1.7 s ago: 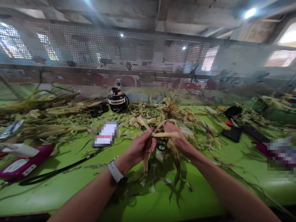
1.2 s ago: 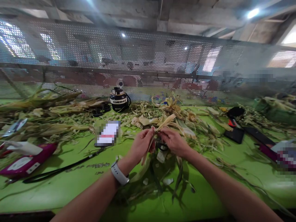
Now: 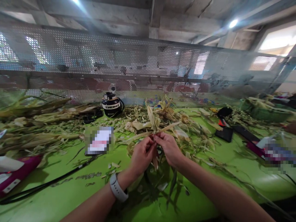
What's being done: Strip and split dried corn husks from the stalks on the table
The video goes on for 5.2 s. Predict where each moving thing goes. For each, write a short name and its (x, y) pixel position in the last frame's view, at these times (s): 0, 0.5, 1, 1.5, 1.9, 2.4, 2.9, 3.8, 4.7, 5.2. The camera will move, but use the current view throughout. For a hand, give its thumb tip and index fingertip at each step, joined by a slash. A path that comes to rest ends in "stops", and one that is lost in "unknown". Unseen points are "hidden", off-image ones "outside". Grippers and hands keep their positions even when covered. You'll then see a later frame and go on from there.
dried corn husk piece with split strips: (154, 131) (153, 136) (153, 136) (151, 136) (152, 136) (153, 136) (149, 135) (149, 133) (146, 133) (143, 133)
left hand: (158, 145)/(156, 148) (150, 137)/(148, 141) (155, 140)/(154, 145) (152, 138)/(151, 143) (150, 135)/(149, 139) (156, 139)/(156, 147) (151, 135)/(155, 136) (151, 135)/(153, 133) (149, 131)/(148, 136) (146, 130)/(145, 136)
right hand: (152, 136)/(152, 139) (152, 142)/(153, 145) (156, 140)/(160, 147) (151, 143)/(153, 149) (157, 129)/(157, 136) (154, 135)/(154, 136) (165, 126)/(166, 122) (145, 151)/(149, 157) (157, 129)/(157, 133) (155, 135)/(154, 125)

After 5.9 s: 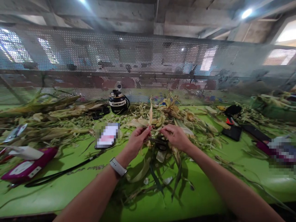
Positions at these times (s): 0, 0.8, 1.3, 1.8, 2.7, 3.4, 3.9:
left hand: (153, 128)/(152, 132) (156, 130)/(157, 132) (153, 128)/(154, 125) (153, 133)/(154, 130) (159, 135)/(157, 134) (154, 136)/(153, 140) (157, 134)/(157, 131)
right hand: (160, 131)/(160, 135) (163, 126)/(159, 127) (151, 142)/(151, 138) (160, 132)/(159, 133) (162, 130)/(160, 131) (159, 135)/(158, 134) (160, 129)/(161, 133)

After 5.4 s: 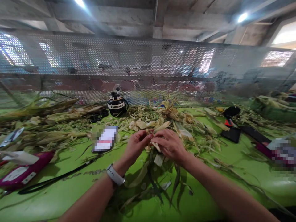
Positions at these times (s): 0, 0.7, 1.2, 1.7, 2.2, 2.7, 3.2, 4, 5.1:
dried corn husk piece with split strips: (152, 135) (153, 134) (155, 135) (155, 135) (155, 135) (156, 138) (158, 141) (166, 161) (157, 140)
left hand: (155, 136)/(154, 138) (154, 136)/(152, 139) (157, 138)/(155, 142) (158, 139)/(155, 139) (158, 141)/(156, 138) (160, 144)/(157, 143) (162, 149)/(163, 151) (168, 164)/(164, 171) (163, 142)/(159, 149)
right hand: (155, 143)/(151, 142) (163, 126)/(163, 126) (162, 129)/(159, 133) (159, 137)/(158, 140) (159, 137)/(158, 138) (156, 137)/(158, 134) (155, 137)/(157, 141) (158, 134)/(167, 141) (160, 128)/(159, 135)

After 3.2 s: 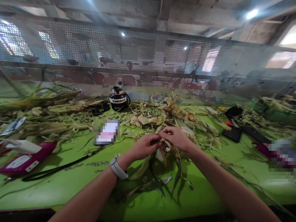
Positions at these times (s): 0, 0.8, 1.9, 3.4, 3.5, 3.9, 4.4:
dried corn husk piece with split strips: (160, 136) (168, 156) (160, 136) (150, 127) (151, 127) (148, 124) (152, 126)
left hand: (165, 145)/(165, 146) (170, 159)/(166, 166) (166, 138)/(161, 144) unknown
right hand: (158, 133)/(160, 137) (161, 130)/(169, 137) (164, 124)/(161, 131) (154, 139)/(156, 141) (152, 139)/(154, 144) (149, 143)/(155, 150) (161, 127)/(161, 139)

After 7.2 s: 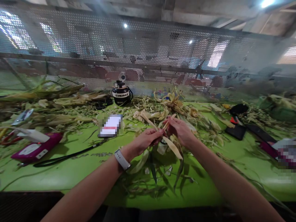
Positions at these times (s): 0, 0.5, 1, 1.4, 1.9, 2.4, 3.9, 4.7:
dried corn husk piece with split strips: (162, 133) (156, 125) (156, 122) (155, 123) (161, 127) (161, 128) (160, 127) (158, 125)
left hand: (165, 129)/(163, 138) (160, 124)/(157, 132) (157, 121)/(162, 124) (159, 122)/(160, 121) (159, 130)/(166, 125) (159, 132)/(165, 118) (159, 123)/(156, 134) (151, 118)/(152, 128)
right hand: (169, 116)/(166, 124) (161, 127)/(166, 134) (157, 136)/(161, 140) (154, 140)/(158, 147) (170, 118)/(166, 133) (165, 126)/(166, 135) (162, 129)/(163, 139) (162, 124)/(165, 130)

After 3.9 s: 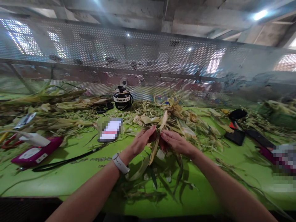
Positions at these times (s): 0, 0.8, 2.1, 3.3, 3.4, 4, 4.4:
dried corn husk piece with split strips: (159, 131) (158, 129) (156, 127) (151, 127) (151, 128) (156, 132) (151, 125)
left hand: (158, 128)/(156, 138) (151, 123)/(151, 133) (155, 126)/(156, 127) (153, 127)/(152, 129) (154, 128)/(152, 130) (160, 139)/(159, 140) (154, 125)/(153, 126)
right hand: (161, 134)/(162, 144) (161, 129)/(164, 135) (158, 134)/(159, 139) (156, 139)/(154, 140) (156, 141)/(154, 142) (160, 133)/(161, 133) (166, 129)/(164, 128)

